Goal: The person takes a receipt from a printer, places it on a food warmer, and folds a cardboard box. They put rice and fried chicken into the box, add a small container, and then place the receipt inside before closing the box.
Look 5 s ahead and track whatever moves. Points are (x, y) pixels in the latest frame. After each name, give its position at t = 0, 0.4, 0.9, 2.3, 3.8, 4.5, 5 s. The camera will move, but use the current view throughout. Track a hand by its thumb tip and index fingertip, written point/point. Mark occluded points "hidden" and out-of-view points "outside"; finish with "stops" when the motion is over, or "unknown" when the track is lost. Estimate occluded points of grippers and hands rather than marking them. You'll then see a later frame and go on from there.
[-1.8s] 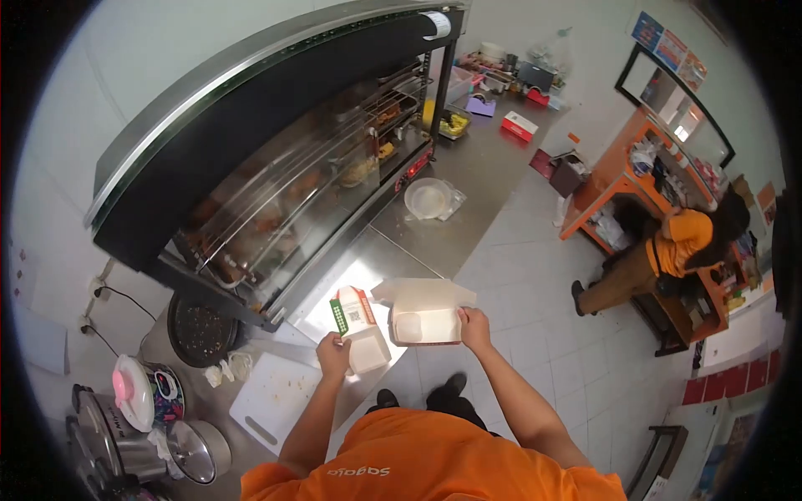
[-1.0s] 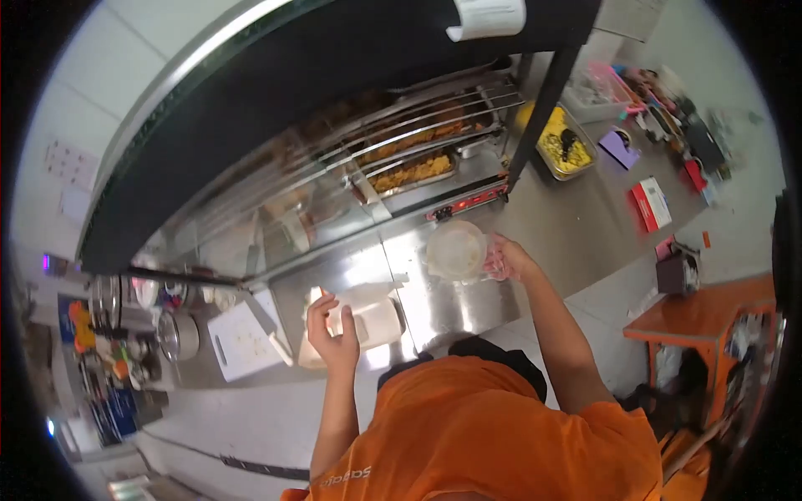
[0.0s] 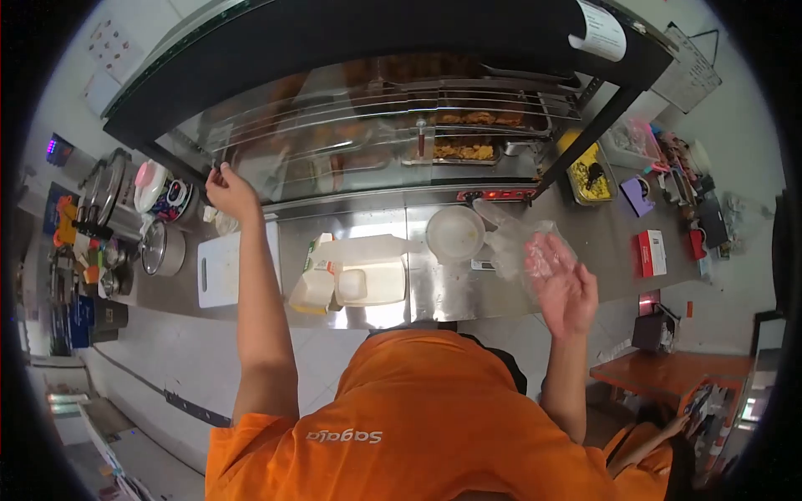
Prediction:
small orange and green takeaway box: (315, 282) (315, 282) (314, 278) (313, 295) (291, 310) (267, 320) (262, 317)
clear plastic bag: (526, 250) (511, 279) (314, 205) (258, 179) (373, 277) (272, 168) (327, 135)
fried chicken piece: hidden hidden hidden (256, 180) (368, 271) hidden hidden
sliding glass door: (301, 150) (332, 143) (404, 123) stops
sliding glass door with red handle: (345, 140) (388, 137) (427, 118) stops
left hand: (224, 162)/(217, 170) (242, 161)/(246, 161) (303, 258)/(283, 243) (287, 325)/(281, 303) (300, 344)/(285, 319) (273, 346)/(261, 326) (269, 344)/(258, 323)
right hand: (573, 259)/(551, 235) (553, 276)/(532, 270) (321, 224)/(325, 177) (275, 174)/(252, 160) (367, 281)/(373, 279) (265, 166)/(281, 156) (319, 128)/(331, 122)

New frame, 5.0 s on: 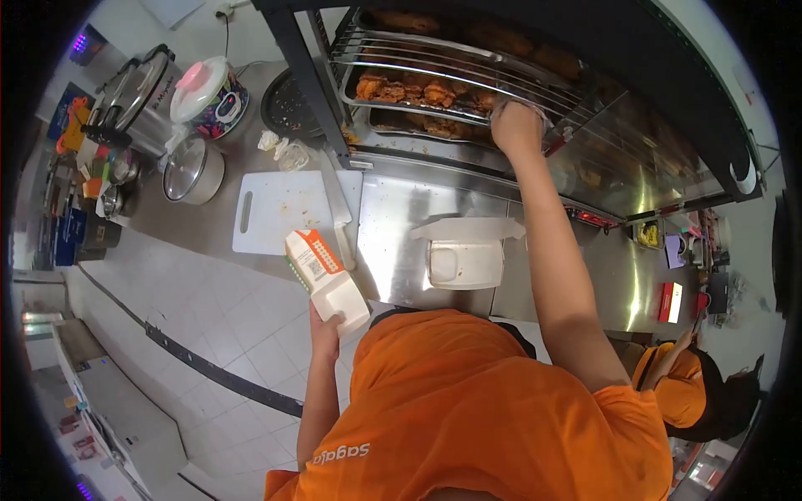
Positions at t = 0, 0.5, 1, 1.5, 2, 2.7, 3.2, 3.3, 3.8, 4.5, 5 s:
small orange and green takeaway box: (327, 281) (330, 282) (334, 279) (338, 283) (341, 279) (348, 274) (355, 269) (357, 265) (373, 256) (406, 267) (496, 259)
clear plastic bag: (516, 115) (511, 111) (513, 109) (513, 107) (514, 112) (533, 154) (489, 275) (495, 272) (491, 272) (678, 205) (672, 207)
large fried chicken piece: hidden hidden hidden hidden (508, 106) (507, 132) (467, 269) (472, 262) stops
sliding glass door with red handle: (642, 163) (642, 163) (642, 163) (642, 163) (642, 163) (642, 163) (642, 163) (642, 163) (642, 163) (658, 184) (592, 155)
left hand: (342, 317)/(326, 288) (341, 320)/(325, 293) (343, 317)/(329, 291) (346, 320)/(330, 293) (349, 316)/(334, 290) (353, 312)/(341, 284) (356, 306)/(344, 278) (359, 302)/(346, 273) (374, 291)/(362, 265) (409, 283)/(405, 271) (497, 273)/(485, 261)
right hand: (497, 100)/(504, 98) (486, 106)/(494, 109) (496, 104)/(500, 100) (496, 100)/(507, 95) (497, 98)/(510, 103) (521, 147)/(529, 132) (488, 275)/(486, 265) (498, 274)/(497, 263) (490, 278)/(482, 265) (676, 200)/(685, 208) (668, 202)/(681, 193)

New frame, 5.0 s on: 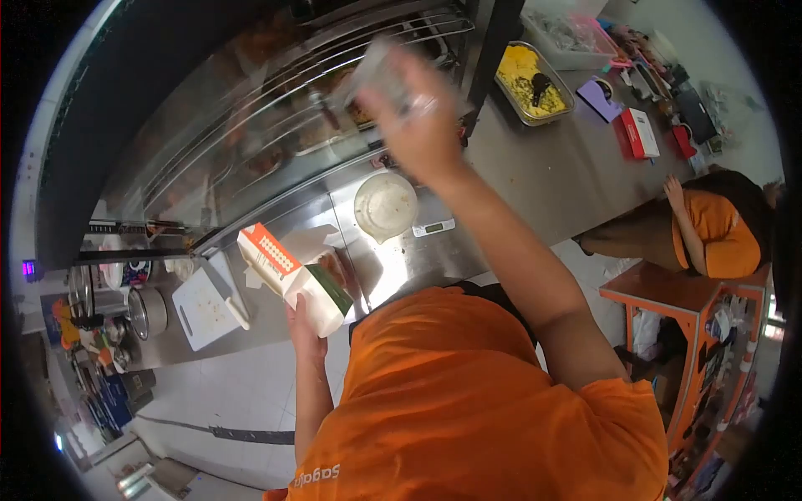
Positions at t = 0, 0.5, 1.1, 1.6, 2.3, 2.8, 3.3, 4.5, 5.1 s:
small orange and green takeaway box: (298, 278) (292, 299) (285, 322) (313, 290) (380, 166) (356, 217) (358, 214) (329, 209) (247, 295)
clear plastic bag: (395, 81) (381, 38) (369, 1) outside (334, 74) hidden hidden (368, 142) (223, 152)
small fried chicken drumstick: hidden hidden hidden hidden (372, 157) (391, 255) (392, 256) (373, 247) (298, 307)
small fried chicken wing: hidden hidden hidden hidden hidden hidden hidden (352, 230) (280, 299)
sliding glass door with red handle: (282, 125) (215, 158) (215, 158) (215, 158) (215, 158) (215, 158) (215, 158) (215, 158) (247, 143)

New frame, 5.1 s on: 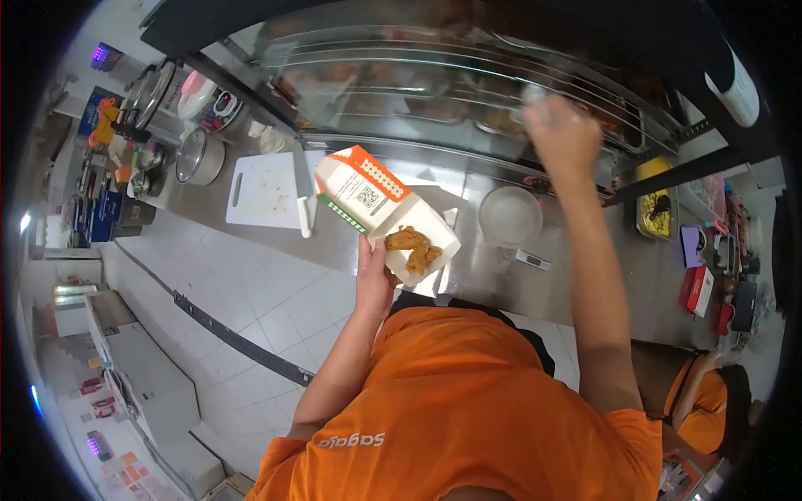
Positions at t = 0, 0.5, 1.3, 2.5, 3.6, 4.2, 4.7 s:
small orange and green takeaway box: (387, 217) (302, 220) (496, 251) (660, 271) stops
large white cardboard meal box: (436, 210) (436, 210) (578, 298) (678, 302) stops
wrapped rice ball: (389, 235) (389, 235) (559, 293) (669, 298) (669, 298) (669, 298) hidden
clear plastic bag: (541, 105) (460, 248) (598, 332) (572, 263) (576, 274) stops
large fried chicken piece: (424, 238) (424, 238) (574, 305) (675, 306) stops
small fried chicken drumstick: (422, 258) (326, 249) (473, 291) (650, 289) stops
small fried chicken wing: (405, 239) (316, 237) (478, 269) (651, 276) stops
white paper receipt: (736, 90) (736, 90) (736, 90) (736, 90) (736, 90) (615, 304) (640, 296)
sliding glass door with red handle: (457, 85) (570, 117) stops
left hand: (379, 239)/(374, 223) (299, 238)/(304, 235) (466, 262)/(462, 259) (495, 236)/(489, 248) (529, 221)/(526, 211) (542, 251)/(540, 236) (412, 385)/(399, 383)
right hand: (533, 109)/(547, 108) (451, 241)/(464, 233) (593, 327)/(590, 323) (575, 256)/(574, 259) (738, 184)/(755, 176) (617, 310)/(614, 307) (604, 321)/(611, 308)

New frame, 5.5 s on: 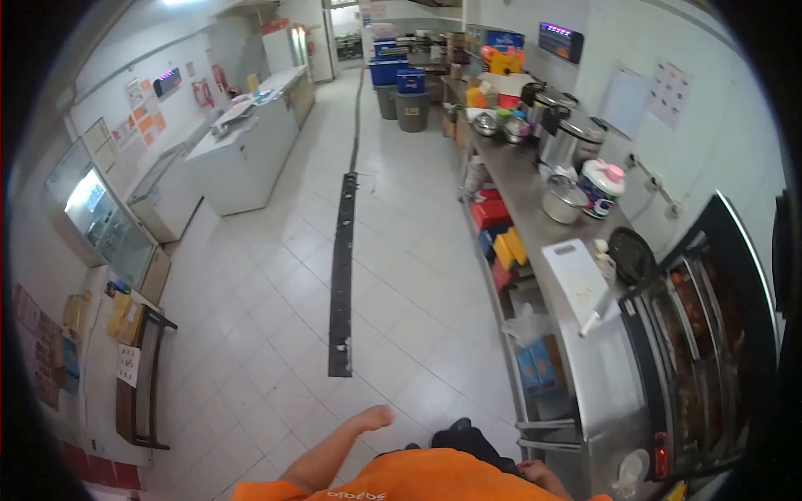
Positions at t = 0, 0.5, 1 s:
left hand: (394, 421)/(394, 419) (264, 359)/(261, 361) (297, 291)/(298, 298)
right hand: (515, 471)/(514, 469) (450, 335)/(452, 337) (362, 211)/(364, 213)

